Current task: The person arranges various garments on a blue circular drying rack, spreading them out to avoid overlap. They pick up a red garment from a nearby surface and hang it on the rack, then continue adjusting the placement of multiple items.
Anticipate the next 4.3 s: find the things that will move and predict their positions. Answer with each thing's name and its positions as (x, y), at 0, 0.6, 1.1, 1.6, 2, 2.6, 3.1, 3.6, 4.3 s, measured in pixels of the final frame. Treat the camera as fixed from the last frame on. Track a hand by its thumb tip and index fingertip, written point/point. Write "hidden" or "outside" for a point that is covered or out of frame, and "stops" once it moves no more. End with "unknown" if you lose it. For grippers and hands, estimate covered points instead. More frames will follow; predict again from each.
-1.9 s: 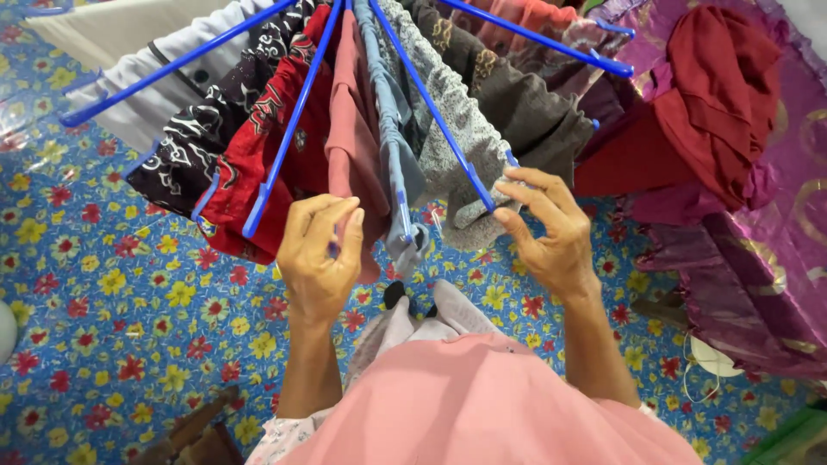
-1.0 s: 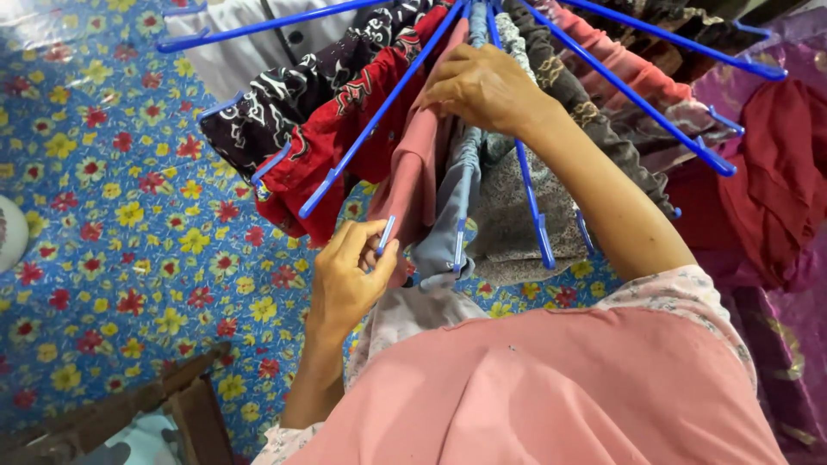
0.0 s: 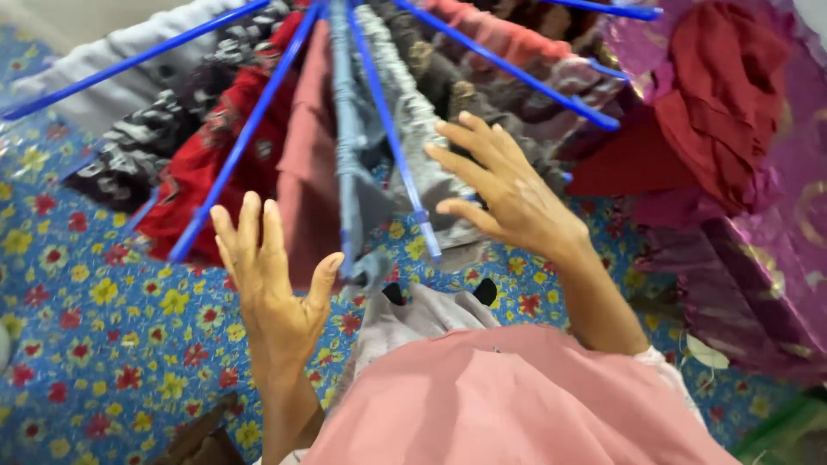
plain dark red garment: (711, 110) (711, 110) (711, 110) (711, 110) (773, 210) outside outside outside outside
left hand: (341, 255)/(274, 207) (626, 289)/(615, 240) (721, 272)/(705, 239) (676, 260)/(663, 251) (622, 244)/(602, 248) (803, 270)/(781, 247) outside (767, 279)/(731, 259) (599, 207)/(582, 187)
right hand: (442, 208)/(432, 150) (665, 264)/(675, 219) (780, 309)/(780, 274) outside outside outside outside outside outside

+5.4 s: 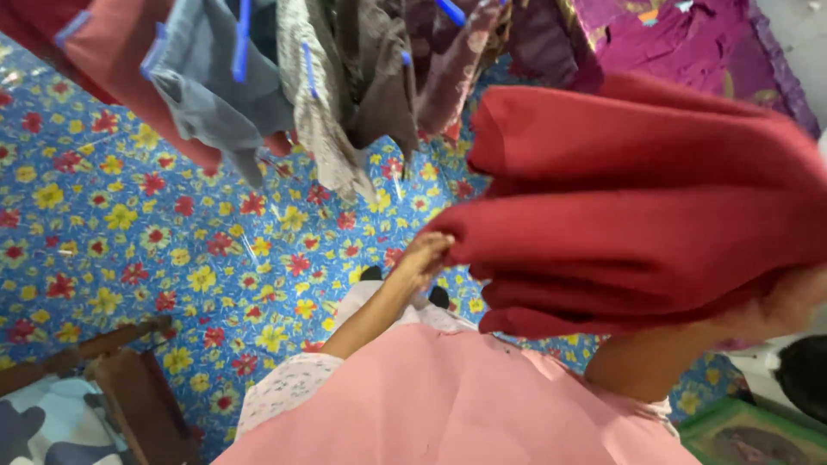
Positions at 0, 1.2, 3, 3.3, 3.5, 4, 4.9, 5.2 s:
plain dark red garment: (627, 207) (379, 205) (115, 232) (77, 113) (85, 105) (59, 130) (79, 87) (80, 52)
left hand: (450, 240)/(449, 238) (212, 276)/(213, 267) unknown
right hand: (788, 261)/(814, 234) (492, 156)/(476, 162) outside outside outside outside outside outside

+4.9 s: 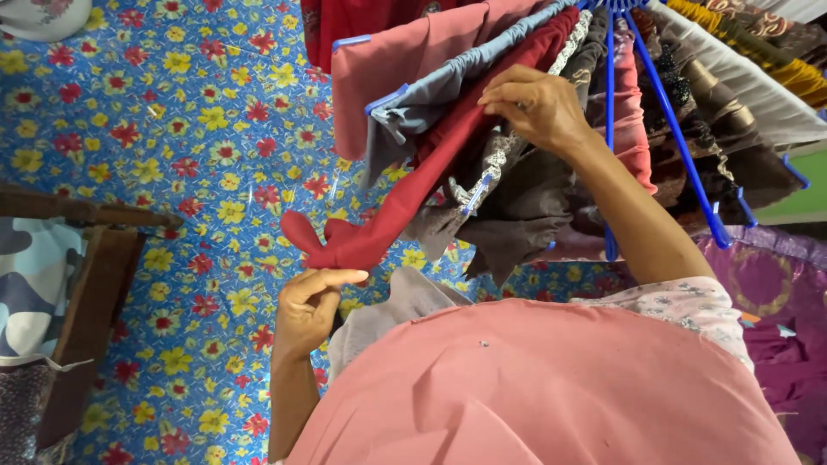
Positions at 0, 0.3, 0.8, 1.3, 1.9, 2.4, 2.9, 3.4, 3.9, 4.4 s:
plain dark red garment: (420, 181) (433, 155) (444, 149) (459, 132) (452, 151) (444, 174) (440, 171) (428, 184) (440, 176) (443, 170)
left hand: (339, 292)/(359, 274) (386, 233)/(405, 217) (408, 218)/(422, 193) (422, 195)/(411, 173) (416, 223)/(411, 200) (403, 247)/(400, 207) (406, 254)/(401, 221) (398, 242)/(395, 212) (394, 263)/(397, 199) (378, 218)/(383, 206)
right hand: (490, 105)/(485, 102) (528, 46)/(522, 46) (475, 128)/(471, 123) (535, 62)/(534, 66) (439, 197)/(442, 186) (419, 240)/(420, 227) (449, 208)/(435, 175) (453, 185)/(440, 161) (473, 186)/(467, 135) (488, 172)/(477, 134)

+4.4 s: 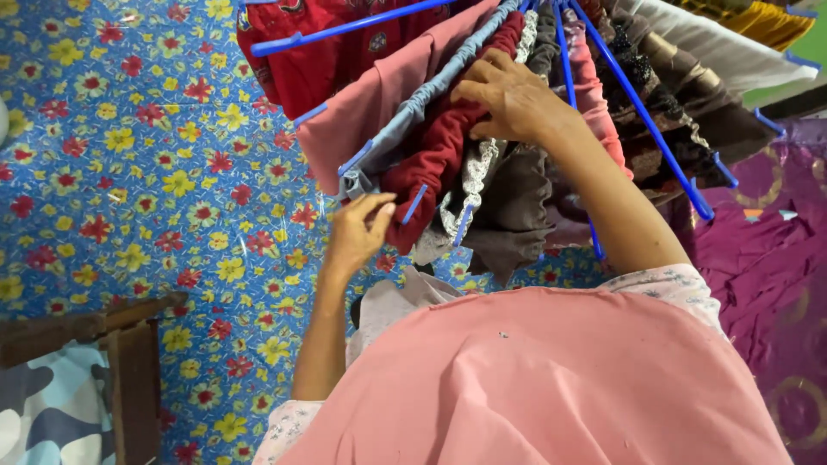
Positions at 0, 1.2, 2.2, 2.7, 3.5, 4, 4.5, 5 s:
plain dark red garment: (437, 142) (436, 133) (440, 163) (452, 162) (443, 131) (449, 101) (443, 118) (438, 142)
left hand: (391, 211)/(391, 197) (423, 213)/(417, 180) (439, 231)/(421, 188) (425, 222)/(428, 181) (429, 186)/(424, 164) (459, 128)/(427, 108) (448, 164)/(419, 114) (405, 222)/(396, 192)
right hand: (479, 129)/(458, 95) (503, 50)/(485, 29) (442, 176)/(443, 151) (474, 144)/(457, 115) (479, 62)/(468, 68) (490, 67)/(470, 43) (488, 67)/(473, 42) (490, 112)/(465, 59)

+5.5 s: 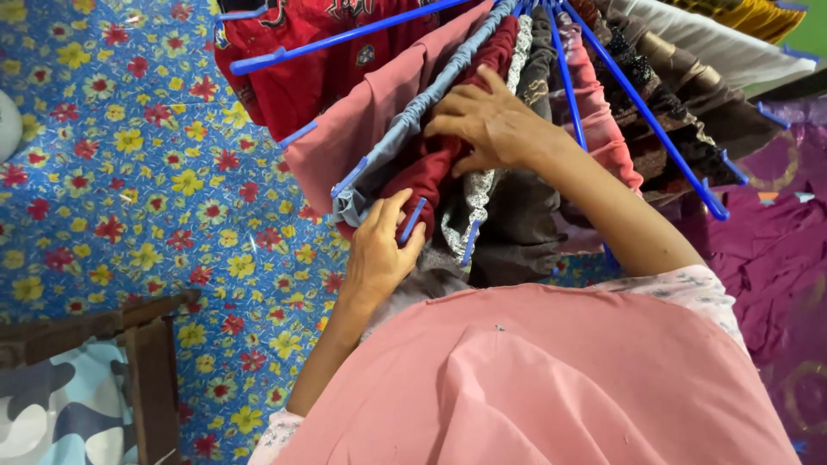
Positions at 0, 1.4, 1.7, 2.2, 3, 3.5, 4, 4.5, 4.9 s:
plain dark red garment: (433, 158) (455, 118) stops
dark grey-brown garment: (523, 200) (523, 200) (523, 200) (523, 200) (729, 141) (714, 153) (694, 157) (672, 159) (639, 154)
left hand: (420, 227)/(408, 191) (378, 232)/(375, 211) (419, 217)/(418, 196) (483, 198)/(483, 175) (573, 86)/(566, 68) (575, 76)/(556, 57) (552, 86)/(537, 75) (524, 60)/(524, 27) (527, 76)/(523, 43)
right hand: (462, 170)/(432, 133) (473, 207)/(465, 179) (554, 212)/(553, 192) (610, 191)/(611, 173) (606, 236)/(612, 187) (601, 224)/(606, 192) (592, 234)/(592, 204) (563, 247)/(563, 219) (542, 255)/(544, 224)

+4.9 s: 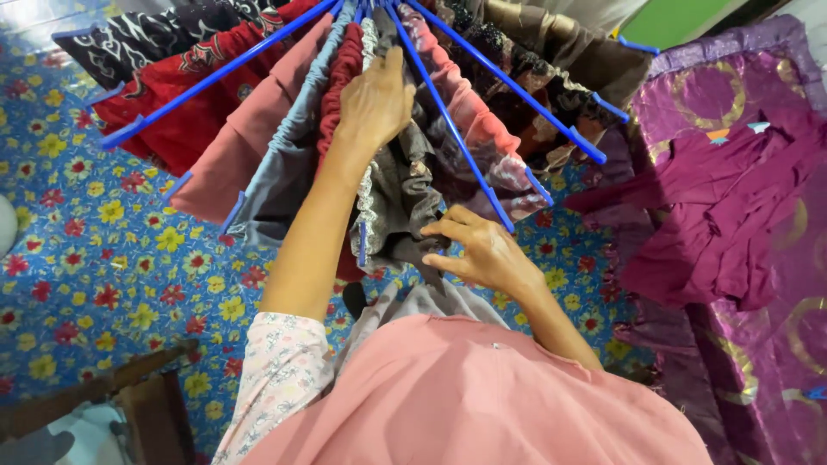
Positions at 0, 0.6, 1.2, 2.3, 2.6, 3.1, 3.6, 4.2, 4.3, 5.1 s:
blue circular drying rack: (364, 5) (364, 5) (364, 5) outside (352, 3) (393, 7) outside outside outside outside
dusty pink garment: (248, 129) (248, 129) (248, 129) (248, 129) (248, 129) (248, 129) (262, 120) (273, 130) (273, 129) (296, 170)
light blue garment: (284, 142) (284, 142) (284, 142) (202, 140) (199, 148) (169, 145) (80, 152) stops
dark grey-brown garment: (411, 168) (386, 170) (338, 194) (278, 100) stops
red patterned garment: (181, 97) (181, 97) (181, 97) (181, 97) (181, 97) (181, 97) (181, 97) (181, 97) (181, 97) (235, 140)
left hand: (407, 87)/(393, 58) (379, 210)/(389, 184) (284, 224)/(277, 199) (211, 199)/(203, 187) (239, 205)/(215, 178) (218, 194)/(198, 184) (220, 188)/(210, 172) (227, 218)/(218, 201) (226, 226)/(214, 205) (181, 189)/(171, 180)
right hand: (430, 261)/(426, 231) (407, 132)/(413, 93) (354, 172)/(354, 129) (263, 159)/(238, 137) (286, 143)/(260, 122) (317, 111)/(296, 93) (300, 103)/(268, 77) (311, 92)/(294, 79) (311, 82)/(290, 71) (272, 88)/(256, 73)

